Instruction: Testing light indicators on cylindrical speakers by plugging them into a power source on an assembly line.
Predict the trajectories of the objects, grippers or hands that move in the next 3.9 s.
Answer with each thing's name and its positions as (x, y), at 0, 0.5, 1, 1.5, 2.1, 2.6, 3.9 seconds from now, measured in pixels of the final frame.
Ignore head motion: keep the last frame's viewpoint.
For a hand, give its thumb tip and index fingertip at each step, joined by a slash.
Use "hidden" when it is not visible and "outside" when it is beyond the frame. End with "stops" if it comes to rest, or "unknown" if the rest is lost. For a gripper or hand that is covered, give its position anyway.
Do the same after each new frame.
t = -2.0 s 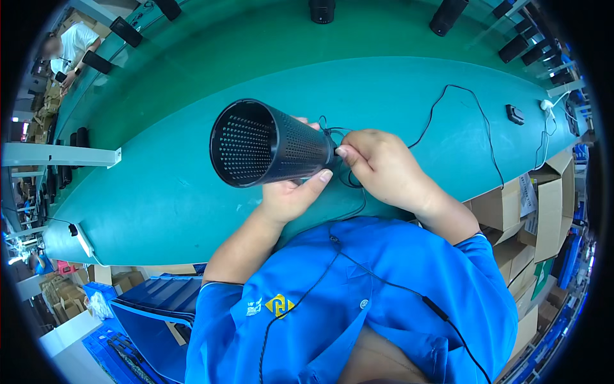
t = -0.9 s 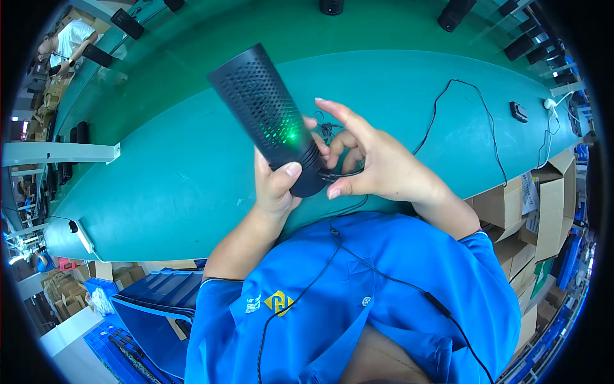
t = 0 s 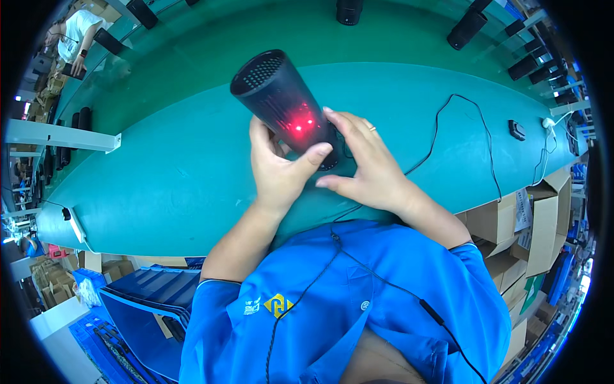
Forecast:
black perforated cylindrical speaker: (286, 108) (346, 178) (355, 186) (354, 190) (362, 187) (357, 191) (353, 191)
black plug-in test cable: (413, 169) (333, 109) stops
left hand: (318, 146)/(280, 107) (339, 182)/(317, 134) (345, 182)/(334, 141) unknown
right hand: (331, 166)/(327, 117) (329, 174)/(331, 129) (334, 171)/(340, 136) stops

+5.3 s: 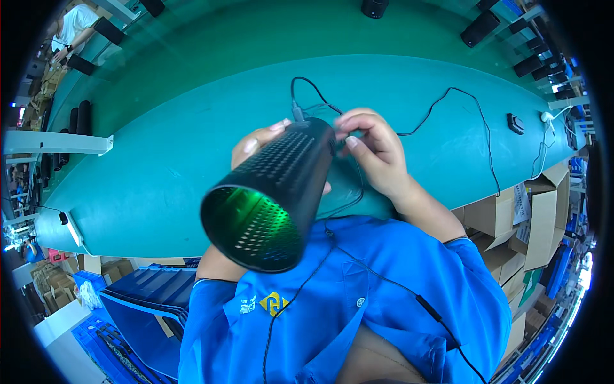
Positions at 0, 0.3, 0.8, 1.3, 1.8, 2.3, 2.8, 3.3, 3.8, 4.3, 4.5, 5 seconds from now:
black perforated cylindrical speaker: (272, 192) (309, 220) (357, 233) (364, 229) (371, 229) (232, 138) (260, 153) (270, 133) (216, 14) outside outside outside
black plug-in test cable: (296, 98) (296, 98) (296, 98) (296, 98) (296, 98) (296, 98) (340, 174) (347, 172) (396, 128) (350, 141) (347, 149) (346, 152)
left hand: (327, 179)/(291, 130) (332, 194)/(308, 149) (345, 202)/(335, 174) (344, 201)/(332, 171) (348, 206)/(341, 171) (257, 158)/(254, 104) (266, 182)/(278, 114) (285, 162)/(290, 96) (221, 21)/(215, 17) (254, 13)/(226, 2) (183, 39)/(154, 32) (108, 117)/(88, 123)
right hand: (343, 153)/(337, 127) (338, 161)/(326, 162) (344, 174)/(324, 157) (334, 171)/(317, 154) (335, 164)/(327, 165) (347, 201)/(346, 205) (357, 153)/(357, 144) (335, 181)/(333, 172) (380, 126)/(370, 125) (352, 151)/(334, 143) (354, 141)/(339, 146) (355, 155)/(349, 152)

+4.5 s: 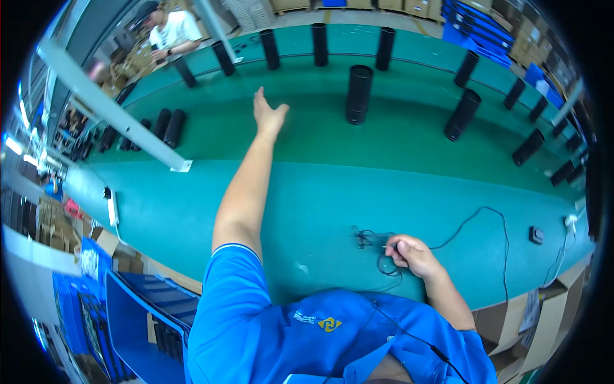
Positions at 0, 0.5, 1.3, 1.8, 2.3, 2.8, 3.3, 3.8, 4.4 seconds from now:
black perforated cylindrical speaker: (175, 128) (176, 123) (231, 108) (368, 216) (347, 220) (349, 215) (352, 213) (353, 212) (372, 221)
black plug-in test cable: (392, 250) (393, 252) (388, 241) (394, 260) (376, 252) (378, 251) (380, 249) (379, 248) (392, 244)
left hand: (285, 108)/(262, 89) (190, 135)/(171, 129) (220, 128)/(240, 114) (324, 210)/(356, 179) (345, 256)/(352, 195) (352, 251)/(352, 202) (340, 233)/(350, 195) (348, 237)/(349, 202) (344, 224)/(365, 204)
right hand: (399, 244)/(386, 245) (396, 255)/(392, 252) (386, 239)/(385, 244) (396, 255)/(387, 258) (379, 255)/(381, 261) (382, 255)/(376, 250) (377, 256)/(375, 217) (376, 257)/(373, 252) (383, 258)/(383, 256)

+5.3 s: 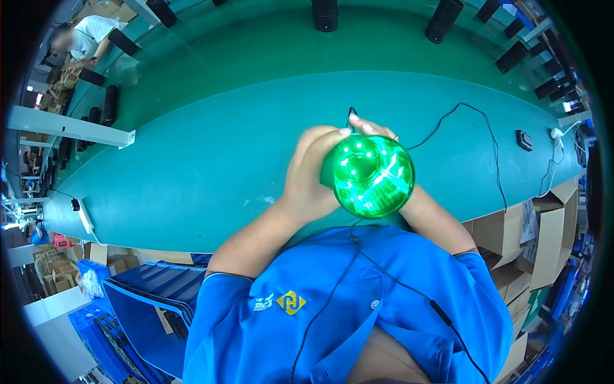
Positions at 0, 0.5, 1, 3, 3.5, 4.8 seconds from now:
black perforated cylindrical speaker: (370, 175) (377, 192) (372, 191) (368, 196) (370, 192) (320, 201)
left hand: (357, 180)/(344, 132) (357, 179)/(358, 140) (356, 178)/(355, 139) unknown
right hand: (346, 175)/(358, 127) (347, 173)/(359, 136) (348, 169)/(358, 136) (348, 173)/(356, 138) (348, 175)/(356, 136) (357, 165)/(343, 165)

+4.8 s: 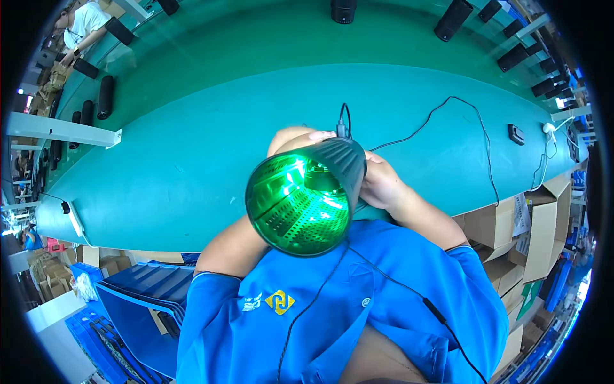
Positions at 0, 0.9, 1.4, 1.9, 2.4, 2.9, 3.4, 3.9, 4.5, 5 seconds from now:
black perforated cylindrical speaker: (307, 197) (372, 215) (380, 210) (294, 101) (284, 110) (263, 98) (207, 60) outside (259, 0) (259, 0)
black perforated cylindrical speaker: (106, 97) (106, 97) (106, 97) (106, 97) (106, 97) (106, 97) (106, 97) (106, 97) (106, 97) (108, 74)
black plug-in test cable: (343, 114) (343, 114) (343, 114) (343, 114) (352, 162) (336, 131) (438, 102) (398, 103) (372, 111) (357, 114)
left hand: (343, 177)/(329, 137) (352, 191)/(348, 146) (354, 193)/(349, 146) (317, 139)/(285, 95) (281, 145)/(280, 100) (299, 135)/(280, 94) (199, 62)/(225, 47) (256, 6)/(226, 1) (121, 97)/(104, 96) (114, 86)/(122, 82)
right hand: (345, 159)/(331, 160) (344, 164)/(334, 150) (346, 156)/(333, 154) (362, 136)/(357, 127) (385, 142)/(381, 135) (335, 138)/(335, 138) (428, 99)/(418, 107) (405, 97)/(389, 101) (379, 101)/(372, 117) (363, 99)/(359, 116)

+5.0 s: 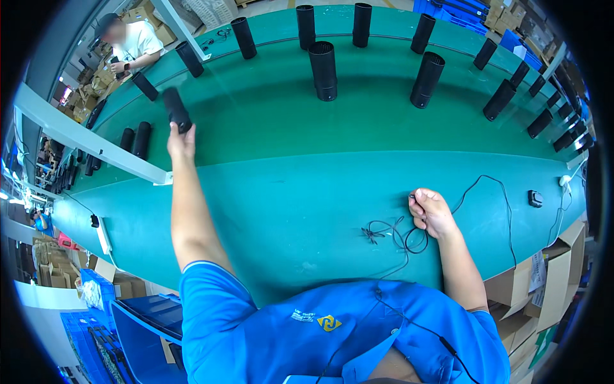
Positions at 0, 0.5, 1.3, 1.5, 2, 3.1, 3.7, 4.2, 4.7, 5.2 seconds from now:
black perforated cylindrical speaker: (177, 109) (335, 146) (354, 203) (350, 212) (362, 208) (352, 211) (345, 207) (349, 208) (347, 208) (371, 222)
black plug-in test cable: (415, 204) (419, 203) (404, 243) (399, 247) (409, 245) (384, 244) (394, 242) (395, 243) (388, 247) (400, 269)
left hand: (175, 120)/(183, 118) (311, 187)/(342, 154) (358, 236)/(366, 182) (346, 240)/(364, 185) (350, 223)/(367, 181) (369, 244)/(369, 207) (346, 219)/(360, 200) (363, 231)/(356, 201) (358, 229)/(359, 203) (369, 230)/(379, 204)
right hand: (419, 188)/(414, 203) (426, 194)/(418, 209) (411, 246)/(410, 252) (408, 249)/(409, 254) (417, 248)/(415, 252) (391, 253)/(392, 247) (399, 255)/(391, 215) (396, 252)/(392, 227) (387, 256)/(391, 255) (402, 280)/(407, 274)

